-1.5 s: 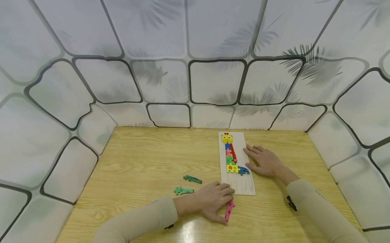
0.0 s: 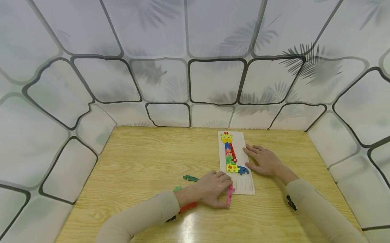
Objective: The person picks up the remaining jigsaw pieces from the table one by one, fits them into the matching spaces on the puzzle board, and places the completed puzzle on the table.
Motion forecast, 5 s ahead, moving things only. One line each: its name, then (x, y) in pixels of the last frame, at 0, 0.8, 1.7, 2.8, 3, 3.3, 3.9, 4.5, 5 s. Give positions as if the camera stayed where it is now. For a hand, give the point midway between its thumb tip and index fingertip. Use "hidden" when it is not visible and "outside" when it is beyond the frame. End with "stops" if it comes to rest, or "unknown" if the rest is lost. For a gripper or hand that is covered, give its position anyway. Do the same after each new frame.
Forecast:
pink giraffe leg puzzle piece: (230, 194) (230, 187) (229, 182) stops
left hand: (231, 194) (231, 186) (231, 182) stops

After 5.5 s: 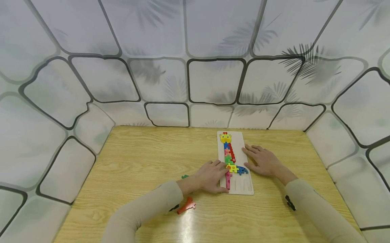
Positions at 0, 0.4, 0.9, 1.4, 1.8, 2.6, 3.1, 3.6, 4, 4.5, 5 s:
left hand: (230, 179) (228, 178) (221, 175) (214, 175) (208, 177) (196, 182) (192, 189) (187, 192) (184, 190) (183, 190) (180, 190)

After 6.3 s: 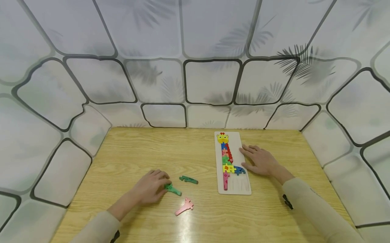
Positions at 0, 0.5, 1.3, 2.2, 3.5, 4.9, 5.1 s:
light green giraffe leg puzzle piece: (173, 190) (171, 188) (171, 188) (172, 187) (173, 187) (182, 185) (185, 184)
left hand: (169, 186) (169, 183) (169, 186) (171, 189) (173, 187) (182, 184) (185, 184)

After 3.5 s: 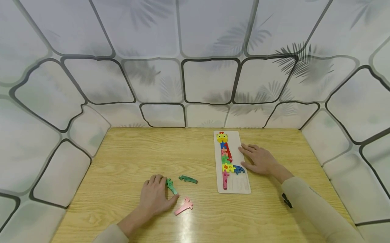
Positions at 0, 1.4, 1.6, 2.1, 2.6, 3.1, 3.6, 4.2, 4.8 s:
light green giraffe leg puzzle piece: (172, 186) (181, 185) (184, 184) (190, 180) (197, 179) (203, 178) (209, 178) (216, 179) (221, 178)
left hand: (172, 187) (181, 184) (184, 184) (190, 180) (198, 179) (204, 178) (210, 178) (217, 178) (222, 178)

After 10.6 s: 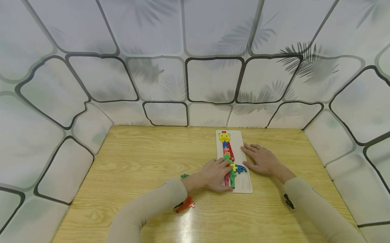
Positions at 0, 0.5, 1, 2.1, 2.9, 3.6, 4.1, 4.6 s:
left hand: (233, 178) (228, 178) (220, 176) (203, 175) (196, 180) (195, 194) (191, 206) (189, 208)

